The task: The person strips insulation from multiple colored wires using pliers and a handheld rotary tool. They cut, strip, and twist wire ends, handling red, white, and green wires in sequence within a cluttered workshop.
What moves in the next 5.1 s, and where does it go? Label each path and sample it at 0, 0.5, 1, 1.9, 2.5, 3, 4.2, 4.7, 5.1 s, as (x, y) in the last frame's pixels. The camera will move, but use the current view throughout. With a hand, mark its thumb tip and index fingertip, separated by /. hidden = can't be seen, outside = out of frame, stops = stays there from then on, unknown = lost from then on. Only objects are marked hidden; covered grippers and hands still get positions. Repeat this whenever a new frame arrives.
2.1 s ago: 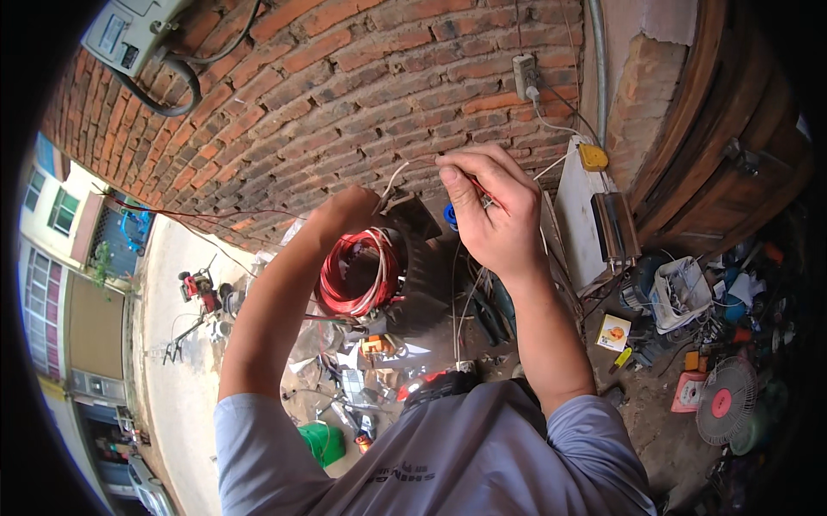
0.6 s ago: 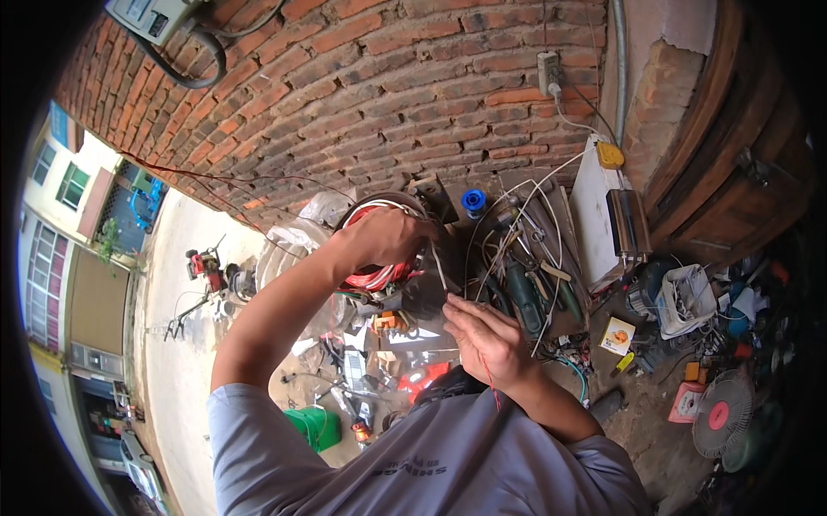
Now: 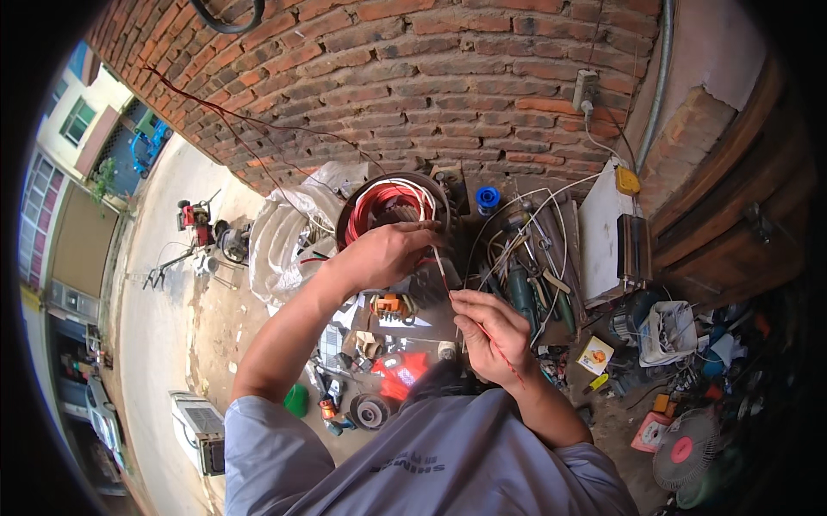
white-sleeved copper lead wire: (438, 261) (431, 271) (426, 276) (432, 282) (431, 293) (437, 286) (439, 287) (444, 287) (444, 276)
left hand: (417, 257)/(439, 243) (418, 289)/(431, 261) (422, 293)/(423, 270) (422, 289)/(425, 277) (418, 295)/(420, 285) (427, 292)/(429, 281) (428, 291)/(426, 281) (433, 292)/(438, 283) (445, 285)/(461, 266)
right hand: (454, 317)/(457, 306) (470, 296)/(464, 296) (491, 290)/(478, 294) (457, 300)/(459, 294) (447, 299)/(451, 299) (462, 290)/(459, 286) (499, 294)/(501, 281) (539, 302)/(555, 293) (540, 291)/(551, 291)

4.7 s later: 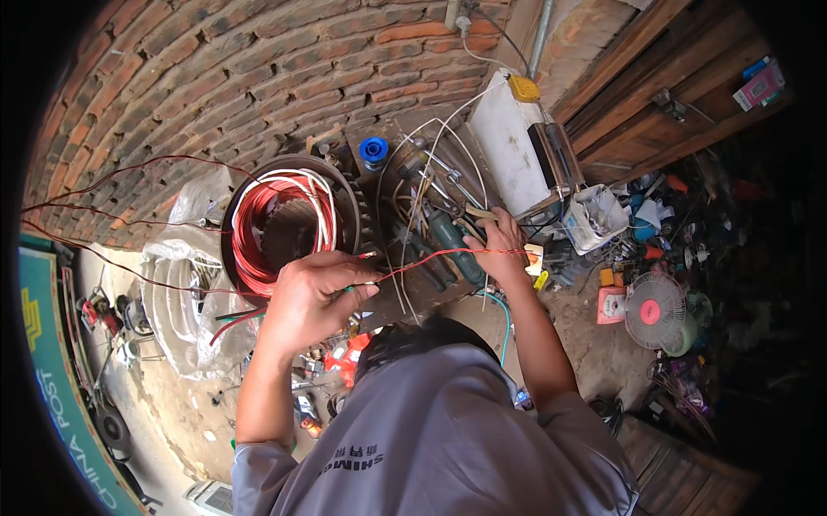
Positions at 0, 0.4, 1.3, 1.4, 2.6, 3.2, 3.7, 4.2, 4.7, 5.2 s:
white-sleeved copper lead wire: (380, 279) (382, 270) (399, 259) (400, 262) (360, 272) (366, 254) (374, 232) stops
wire stripper pliers: (479, 214) (483, 223) (434, 294) (431, 287) (425, 275) (480, 298) (486, 270) (445, 202) (453, 295) (387, 307)
green insulated wire: (349, 289) hidden hidden hidden hidden hidden hidden hidden (349, 300) (318, 308)
left hand: (372, 292)/(373, 279) (386, 281)/(397, 251) (364, 285)/(393, 257) (366, 286)/(395, 261) (450, 263)/(448, 243) (477, 246)/(482, 229) (418, 280)/(403, 277) (359, 341)/(330, 320) (359, 301)/(362, 286) (352, 298)/(355, 288)
right hand: (470, 239)/(482, 223) (468, 228)/(478, 224) (431, 331)/(426, 325) (428, 326)/(423, 317) (424, 310)/(430, 275) (468, 313)/(475, 281) (481, 284)/(483, 258) (446, 215)/(454, 189) (441, 319)/(447, 267) (377, 327)/(398, 281)

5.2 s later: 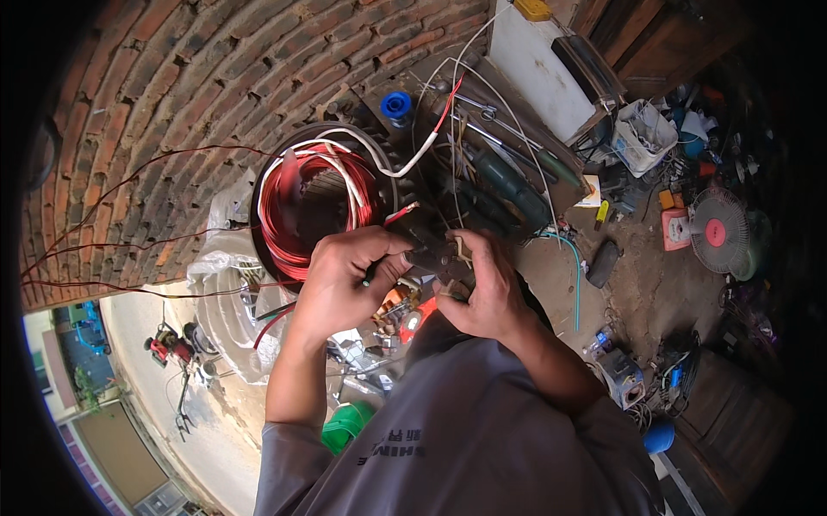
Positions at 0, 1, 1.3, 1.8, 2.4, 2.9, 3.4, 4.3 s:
green insulated wire: (367, 281) (363, 288) (366, 285) (368, 281) (378, 281) (406, 288) (392, 286) (381, 293)
left hand: (404, 262)/(406, 250) (399, 266)/(403, 252) (399, 265)/(405, 247) (399, 266)/(405, 246) (405, 263)/(405, 254) (406, 269)/(417, 254) (407, 283)/(420, 272) (411, 291)/(415, 283)
right hand: (441, 290)/(453, 232) (429, 287)/(436, 225) (432, 284)/(437, 221) (429, 287)/(436, 223) (430, 286)/(437, 239) (428, 312)/(429, 286) (427, 257)/(431, 212) (413, 262)/(420, 219)

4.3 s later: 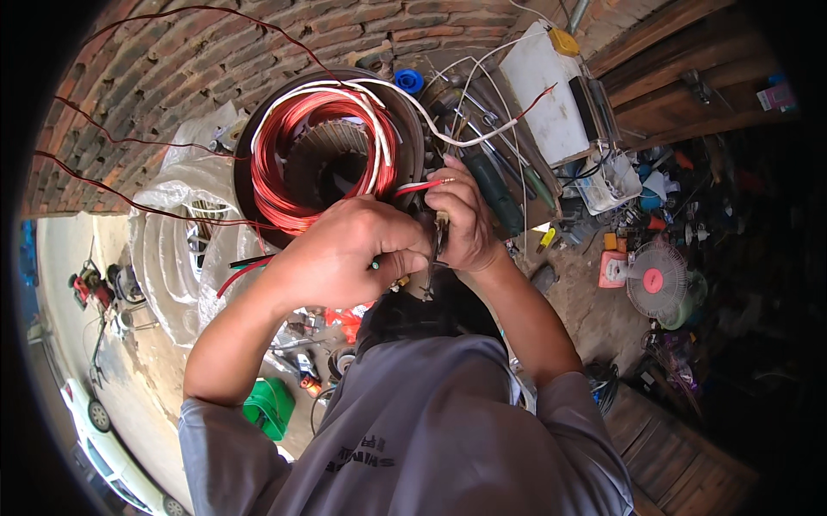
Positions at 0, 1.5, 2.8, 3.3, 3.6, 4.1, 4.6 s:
wire stripper pliers: (438, 241) (441, 264) (499, 261) (502, 256) (498, 255) (498, 251) (486, 255)
green insulated wire: (375, 264) (382, 275) (389, 267) (388, 269) (387, 268) (384, 267) (402, 270)
left hand: (407, 268)/(416, 260) (422, 272)/(416, 257) (425, 264)/(428, 253) (421, 266)/(428, 253) (416, 263)/(425, 255) (417, 263)/(425, 255) (447, 273)/(405, 256)
right hand: (401, 240)/(429, 197) (409, 289)/(421, 250) (540, 281)/(524, 215) (541, 274)/(524, 210) (539, 270)/(523, 207) (524, 272)/(519, 209) (512, 270)/(503, 219)

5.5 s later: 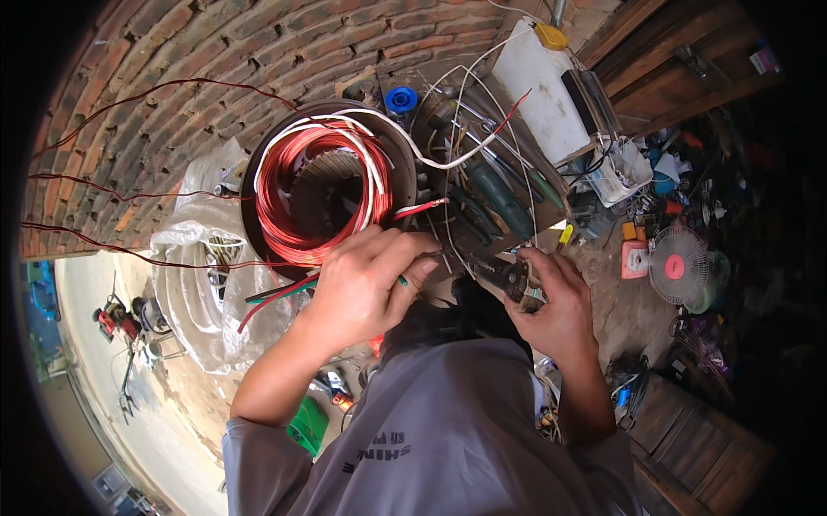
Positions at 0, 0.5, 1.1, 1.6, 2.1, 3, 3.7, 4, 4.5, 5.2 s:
wire stripper pliers: (510, 277) (467, 282) (464, 282) (463, 281) (476, 264) (489, 272) (460, 289) (529, 243) (492, 268) (482, 245)
green insulated wire: (403, 281) (389, 282) (384, 287) (383, 288) (405, 265) (393, 270) (405, 266) (398, 267) (388, 267) (374, 271)
left hand: (429, 266)/(426, 250) (416, 256)/(415, 249) (414, 258)/(411, 250) (413, 258)/(411, 250) (438, 274)/(407, 265) (418, 254)/(415, 241) (439, 275)/(404, 269) (446, 279)/(391, 280) (416, 246)/(419, 235) (411, 244)/(413, 241)
right hand: (510, 292)/(521, 247) (455, 302)/(468, 265) (453, 303)/(466, 266) (456, 300)/(467, 264) (491, 285)/(481, 240) (480, 285)/(487, 246) (446, 318)/(440, 291) (484, 282)/(474, 251) (490, 281)/(504, 231) (513, 255)/(505, 196)

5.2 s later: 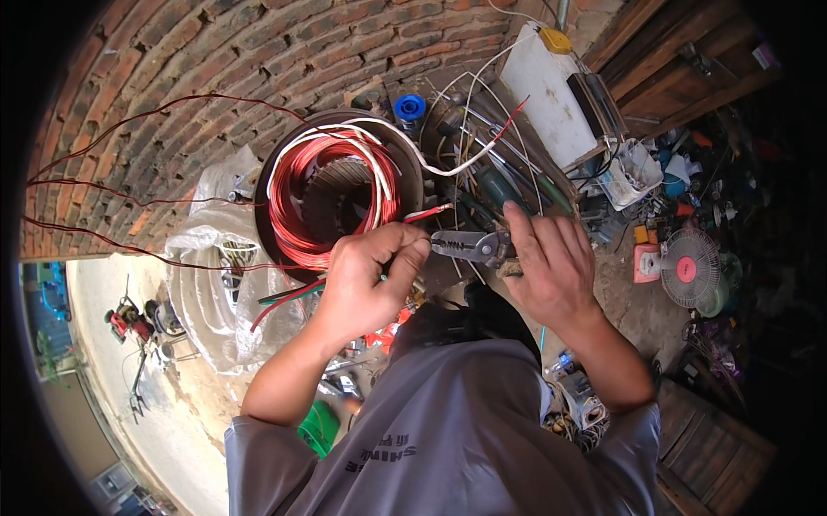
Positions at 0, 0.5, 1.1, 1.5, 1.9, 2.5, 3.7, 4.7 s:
wire stripper pliers: (488, 249) (486, 265) (477, 277) (510, 253) (530, 259) (499, 261) (563, 294) (526, 202)
green insulated wire: (384, 275) (394, 275) (405, 275) (413, 275) (402, 276) (408, 283) (400, 271) (413, 260)
left hand: (419, 248)/(421, 246) (468, 282)/(422, 266) (460, 276)/(405, 283) (454, 273)/(400, 284) (434, 257)/(422, 242) (431, 269)/(436, 254) (434, 260)/(431, 247) (420, 260)/(428, 250)
right hand: (520, 258)/(509, 201) (488, 284)/(481, 241) (473, 290)/(476, 247) (492, 268)/(506, 229) (510, 275)/(520, 238) (515, 278)/(511, 222) (556, 313)/(565, 276) (515, 219)/(522, 181)

